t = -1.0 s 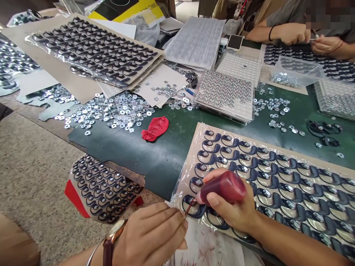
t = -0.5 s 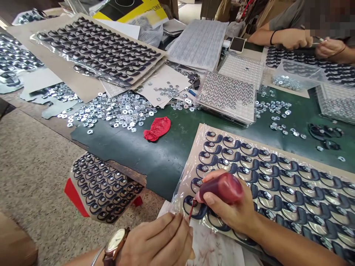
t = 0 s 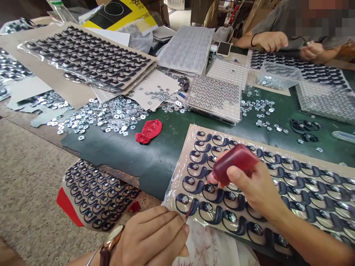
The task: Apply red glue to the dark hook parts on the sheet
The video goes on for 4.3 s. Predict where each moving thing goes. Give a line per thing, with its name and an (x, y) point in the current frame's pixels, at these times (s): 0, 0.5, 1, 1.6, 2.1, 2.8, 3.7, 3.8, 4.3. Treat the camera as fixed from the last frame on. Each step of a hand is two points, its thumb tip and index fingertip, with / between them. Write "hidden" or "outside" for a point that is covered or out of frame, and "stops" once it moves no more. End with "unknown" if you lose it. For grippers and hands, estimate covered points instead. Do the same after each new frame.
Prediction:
red glue squeeze bottle: (233, 165) (241, 196) (239, 193) (246, 191) (245, 191) (246, 202) (244, 172) stops
left hand: (187, 251)/(191, 233) (208, 249)/(211, 237) (211, 247)/(212, 235) (210, 246)/(210, 232) (210, 244)/(211, 228) (199, 213)/(210, 214) (217, 219)/(218, 209) (215, 216)/(216, 207) (214, 215)/(217, 207)
right hand: (225, 171)/(222, 174) (225, 202)/(225, 190) (224, 197)/(224, 188) (230, 192)/(229, 187) (229, 191)/(227, 188) (228, 209)/(230, 195) (227, 178)/(228, 169) (225, 180)/(227, 171) (226, 175)/(227, 169)

